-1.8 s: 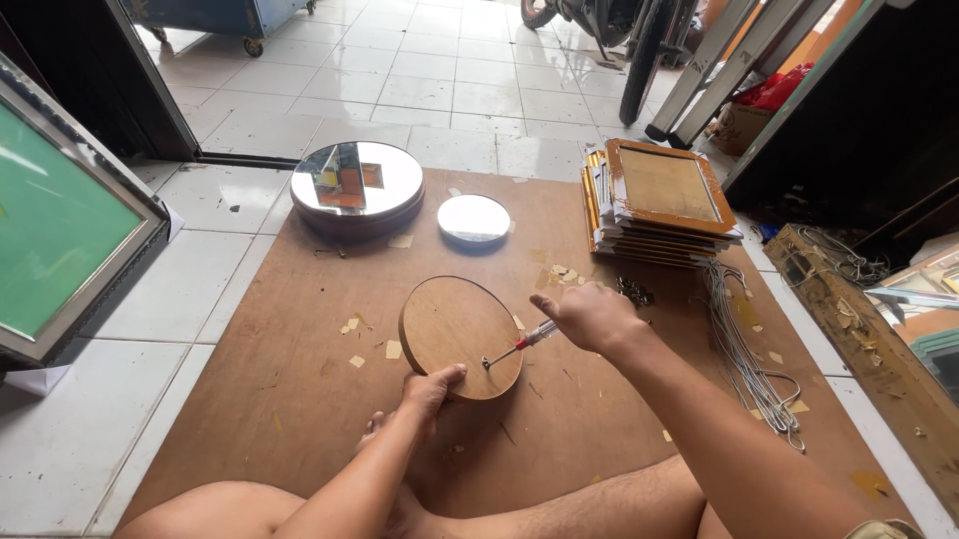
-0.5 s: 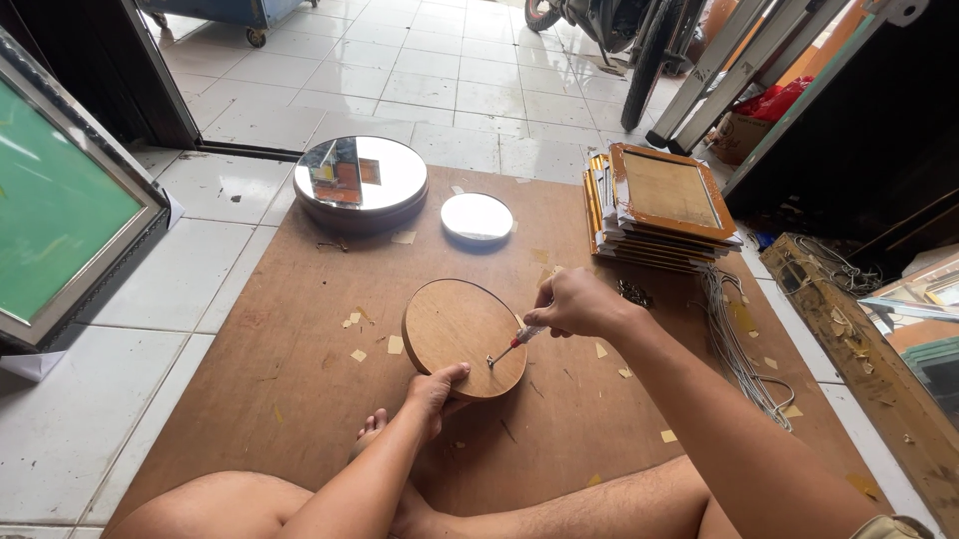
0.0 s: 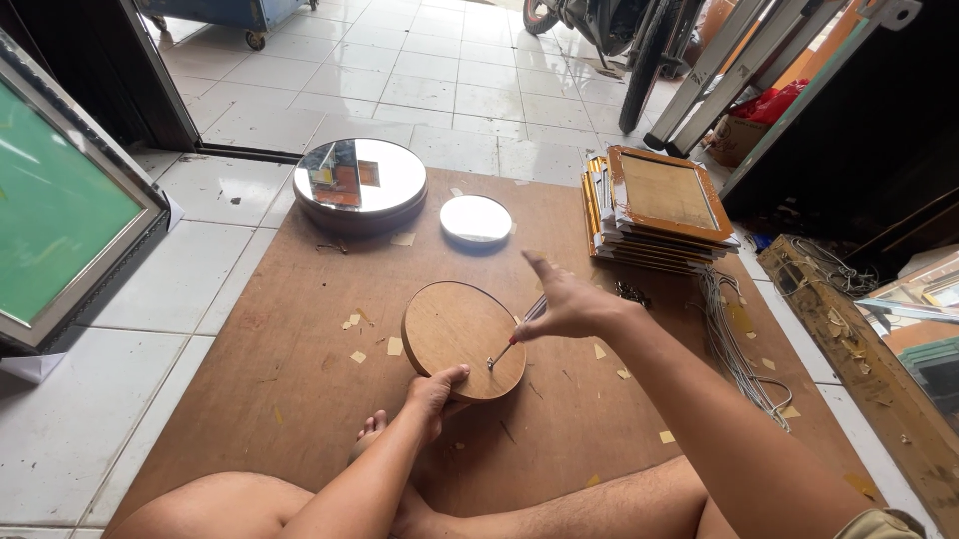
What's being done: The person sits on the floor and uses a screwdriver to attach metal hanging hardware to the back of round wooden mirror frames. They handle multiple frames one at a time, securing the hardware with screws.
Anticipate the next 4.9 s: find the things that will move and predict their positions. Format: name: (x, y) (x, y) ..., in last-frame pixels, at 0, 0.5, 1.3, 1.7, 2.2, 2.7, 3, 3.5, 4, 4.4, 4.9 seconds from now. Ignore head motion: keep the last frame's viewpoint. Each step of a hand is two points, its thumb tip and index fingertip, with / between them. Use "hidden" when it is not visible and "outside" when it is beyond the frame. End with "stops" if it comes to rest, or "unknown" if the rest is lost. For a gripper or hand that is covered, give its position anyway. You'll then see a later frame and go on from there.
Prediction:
right hand: (514, 341)/(524, 256) (530, 323)/(532, 314) (522, 294)/(526, 299) (545, 332)/(534, 319) (539, 293)/(562, 328) (529, 333)/(515, 311) (509, 281)/(544, 323) (542, 331)/(509, 316) (516, 302)/(537, 316) (531, 327)/(502, 312) (500, 307)/(524, 324)

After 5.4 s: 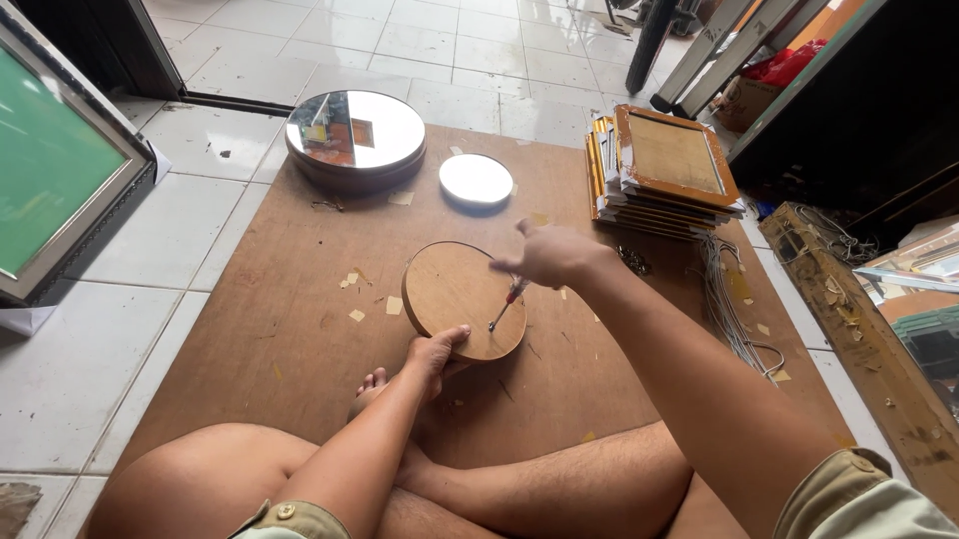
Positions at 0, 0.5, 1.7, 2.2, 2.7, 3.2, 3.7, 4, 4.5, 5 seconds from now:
right hand: (495, 263)/(523, 236) (511, 278)/(510, 271) (497, 234)/(534, 239) (526, 289)/(516, 278) (522, 263)/(543, 277) (522, 300)/(523, 224) (544, 291)/(523, 282) (510, 252)/(556, 258) (550, 290)/(523, 287) (512, 321)/(527, 338)

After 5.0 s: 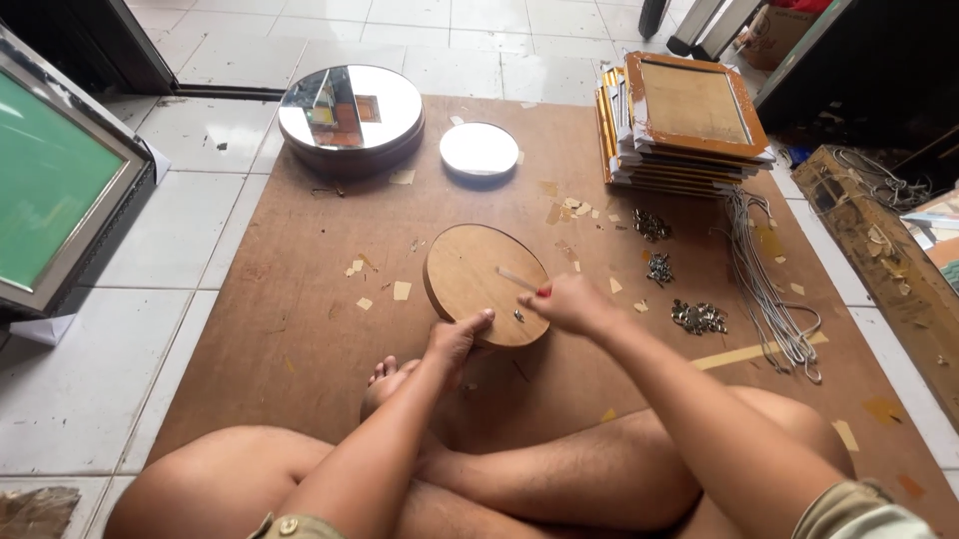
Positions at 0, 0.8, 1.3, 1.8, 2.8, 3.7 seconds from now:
red-handled screwdriver: (536, 289) (529, 287) (627, 249) (676, 272) (548, 283) (707, 274)
small metal hanger: (518, 316) (519, 309) (520, 308) (520, 307) (536, 302) hidden
left hand: (494, 312)/(477, 318) (492, 305)/(475, 311) (491, 306)/(473, 315) (487, 311)/(481, 316) (504, 311)/(504, 311) (500, 312)/(496, 315)
right hand: (523, 303)/(540, 319) (525, 299)/(530, 311) (612, 276)/(610, 272) (661, 278)/(667, 288) (538, 301)/(544, 297) (687, 294)/(685, 289)

